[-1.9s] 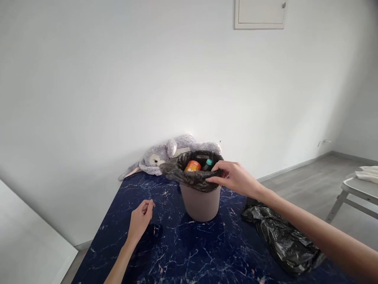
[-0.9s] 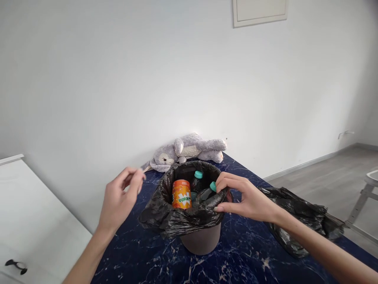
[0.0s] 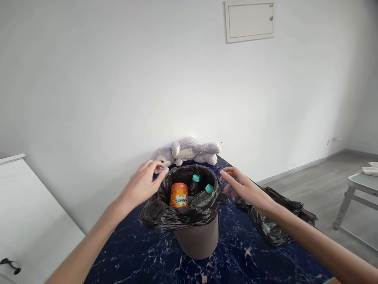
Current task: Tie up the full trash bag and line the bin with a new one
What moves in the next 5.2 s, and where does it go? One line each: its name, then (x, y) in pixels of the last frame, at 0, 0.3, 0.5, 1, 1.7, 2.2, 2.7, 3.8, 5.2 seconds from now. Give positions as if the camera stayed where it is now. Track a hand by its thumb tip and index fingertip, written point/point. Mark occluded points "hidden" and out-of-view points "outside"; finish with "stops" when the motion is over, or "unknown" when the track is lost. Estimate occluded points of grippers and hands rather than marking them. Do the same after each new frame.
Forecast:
full black trash bag: (188, 201) (187, 201) (187, 200) (186, 199) (186, 179) (190, 182) (189, 181) (195, 196) (189, 194)
right hand: (222, 173)/(220, 175) (216, 180)/(219, 189) (216, 175)/(221, 180) (211, 177)/(212, 187) (228, 153)/(237, 157) (267, 177)/(257, 183) (213, 161)/(202, 156) (176, 157)/(175, 168) (199, 169)/(188, 176)

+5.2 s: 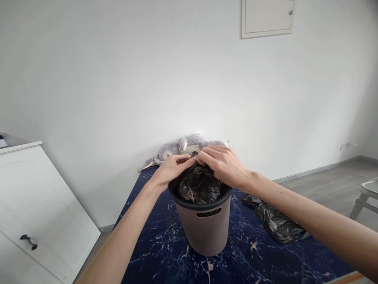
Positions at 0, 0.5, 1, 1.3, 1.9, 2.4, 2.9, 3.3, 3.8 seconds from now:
full black trash bag: (200, 184) (197, 184) (196, 185) (197, 185) (198, 185) (196, 182) (195, 183) (199, 182) (193, 178)
left hand: (200, 157)/(198, 165) (190, 157)/(185, 163) (194, 150)/(190, 155) (203, 151)/(202, 152) (199, 162)/(187, 176) (195, 159)/(191, 167) (147, 181)/(157, 184) (157, 206)/(160, 211) (160, 201)/(165, 201)
right hand: (212, 160)/(201, 166) (212, 176)/(208, 184) (210, 181)/(216, 185) (199, 174)/(208, 180) (212, 173)/(221, 179) (209, 181)/(209, 175) (198, 178)/(200, 176) (199, 167)/(198, 168) (196, 158)/(193, 159)

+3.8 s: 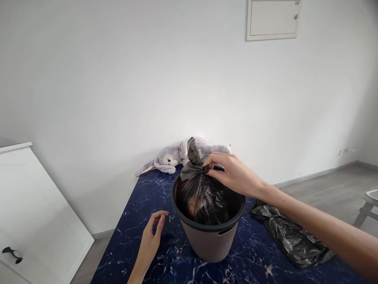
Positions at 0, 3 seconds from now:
taupe plastic trash bin: (210, 226) (202, 220)
full black trash bag: (204, 193) (241, 182)
left hand: (163, 217)/(168, 214) (175, 214)/(171, 213)
right hand: (208, 170)/(205, 172) (256, 172)/(257, 173)

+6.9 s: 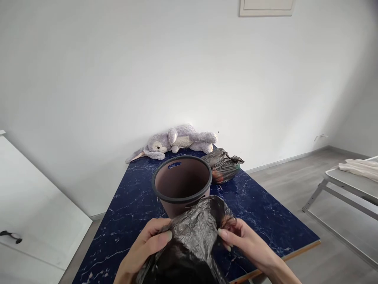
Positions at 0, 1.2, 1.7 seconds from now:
empty black trash bag: (188, 246) (225, 243) (206, 233)
left hand: (169, 230)/(174, 244) (234, 228)/(201, 240) (213, 219)/(205, 242)
right hand: (218, 231)/(222, 238) (227, 195)/(230, 217) (222, 234)/(208, 177)

